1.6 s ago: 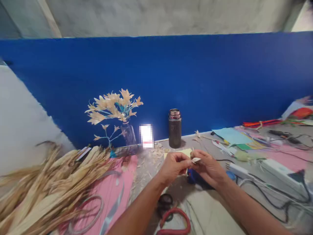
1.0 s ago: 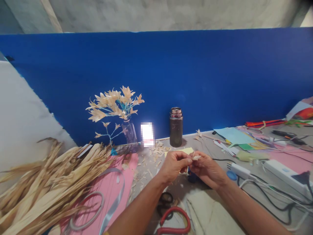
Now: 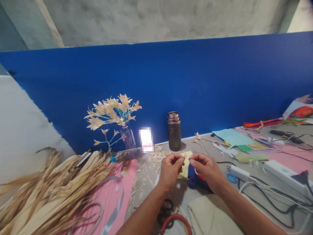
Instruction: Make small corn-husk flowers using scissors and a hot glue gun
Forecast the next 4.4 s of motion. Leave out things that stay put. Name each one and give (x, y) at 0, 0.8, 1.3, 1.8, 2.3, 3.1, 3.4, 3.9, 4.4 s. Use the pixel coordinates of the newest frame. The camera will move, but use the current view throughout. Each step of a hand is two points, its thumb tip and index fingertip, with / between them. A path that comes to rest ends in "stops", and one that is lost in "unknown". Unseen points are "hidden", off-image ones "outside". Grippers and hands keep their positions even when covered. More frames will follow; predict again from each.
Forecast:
left hand: (185, 158)/(184, 160) (188, 161)/(187, 163) (186, 161)/(186, 163) (185, 161)/(187, 162) (183, 160)/(185, 162) (185, 159)/(186, 162) (187, 162)/(185, 166) stops

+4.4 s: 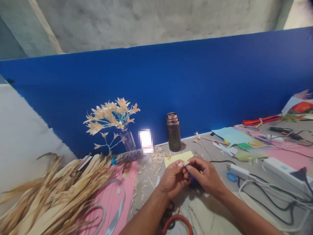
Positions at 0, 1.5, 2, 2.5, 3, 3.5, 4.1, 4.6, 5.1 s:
small corn-husk flower: (183, 164) (170, 163) (134, 182) (140, 186) (142, 182) (141, 182) (135, 189) (146, 204) (153, 200)
corn-husk petal: hidden hidden hidden hidden hidden hidden (150, 174) (151, 199) (157, 194)
left hand: (185, 165)/(183, 168) (174, 161)/(173, 163) (136, 183)/(135, 184) (142, 189)/(141, 189) (142, 188)/(141, 188) (141, 186)/(139, 187) (137, 190)/(137, 189) (147, 203)/(150, 203) (150, 201)/(151, 205)
right hand: (188, 166)/(186, 168) (188, 165)/(190, 170) (178, 161)/(180, 166) (160, 155)/(161, 151) (162, 153)/(163, 149) (158, 152)/(160, 148) (147, 173)/(154, 176) (152, 201)/(157, 200) (156, 195)/(157, 194)

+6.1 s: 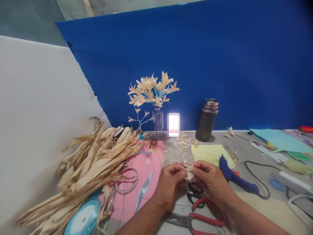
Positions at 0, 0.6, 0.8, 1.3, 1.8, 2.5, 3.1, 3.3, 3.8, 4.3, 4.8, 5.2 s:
small corn-husk flower: (189, 172) (188, 174) (190, 174) (196, 182) (193, 178) (195, 147) (200, 147) (205, 152) (211, 154) (210, 154) (208, 151) (211, 153)
blue hot glue gun: (234, 177) (234, 177) (234, 177) (234, 177) (232, 174) (229, 171) (256, 152) (251, 156) (242, 159) (241, 158) (232, 164) (241, 160)
left hand: (189, 173)/(187, 174) (188, 173)/(185, 173) (190, 175)/(187, 177) (196, 182)/(193, 184) (192, 179)/(191, 180) (200, 145)/(193, 146) (200, 148)/(198, 148) (207, 151)/(205, 151) (210, 154)/(209, 155) (210, 155)/(209, 155) (209, 150)/(207, 151) (211, 154)/(209, 154)
right hand: (190, 168)/(190, 171) (185, 176)/(189, 179) (186, 181)/(190, 181) (190, 172)/(195, 179) (201, 169)/(207, 174) (235, 178)/(232, 174) (251, 149)/(241, 157) (251, 155)/(236, 161) (241, 159)/(234, 169) (239, 159)/(235, 169) (227, 168)/(226, 166) (239, 167)/(235, 171)

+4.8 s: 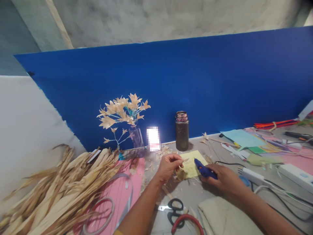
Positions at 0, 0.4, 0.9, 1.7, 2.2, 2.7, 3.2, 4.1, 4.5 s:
small corn-husk flower: (183, 163) (186, 164) (186, 165) (186, 166) (187, 166) (187, 166) (183, 164) (201, 170) (203, 170)
blue hot glue gun: (206, 171) (209, 167) (208, 168) (210, 166) (208, 168) (208, 168) (207, 170) (203, 178) (203, 178)
left hand: (184, 162)/(183, 163) (186, 165)/(184, 165) (186, 166)/(185, 166) (186, 166)/(184, 166) (186, 167)/(185, 167) (187, 167)/(185, 167) (184, 164)/(182, 164) (201, 170)/(200, 171) (202, 172)/(201, 173)
right hand: (203, 176)/(203, 173) (208, 173)/(209, 177) (207, 174)/(210, 180) (209, 172)/(209, 178) (207, 173)/(211, 181) (207, 173)/(211, 181) (205, 177)/(208, 181) (200, 168)/(198, 166) (204, 161)/(202, 166)

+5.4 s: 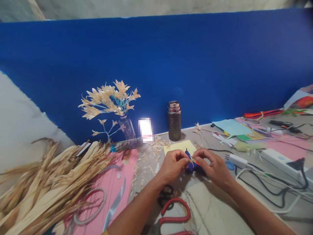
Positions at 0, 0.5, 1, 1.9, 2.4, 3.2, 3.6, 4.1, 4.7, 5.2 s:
left hand: (189, 160)/(189, 162) (192, 160)/(188, 154) (192, 159)/(187, 159) (193, 162)/(189, 161) (192, 160)/(187, 158) (187, 160)/(190, 161) (187, 159)/(190, 159) (192, 159)/(189, 159) (192, 160)/(188, 153) (193, 161)/(190, 158)

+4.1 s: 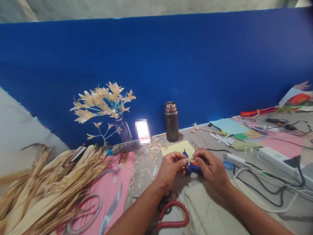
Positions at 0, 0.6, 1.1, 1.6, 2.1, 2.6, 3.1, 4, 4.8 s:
small corn-husk flower: (190, 161) (187, 161) (189, 163) (189, 163) (188, 159) (189, 158) (188, 159) (189, 159) (186, 166)
left hand: (190, 161)/(187, 161) (190, 162)/(185, 154) (190, 162)/(188, 160) (189, 164)/(189, 164) (188, 159)/(186, 160) (189, 159)/(190, 161) (190, 161)/(186, 161) (191, 162)/(189, 162) (190, 170)/(186, 168)
right hand: (195, 156)/(194, 160) (193, 160)/(191, 164) (193, 161)/(191, 165) (192, 160)/(191, 166) (188, 162)/(188, 165) (190, 161)/(192, 168) (189, 164)/(190, 166) (191, 161)/(192, 169) (189, 166)/(189, 172)

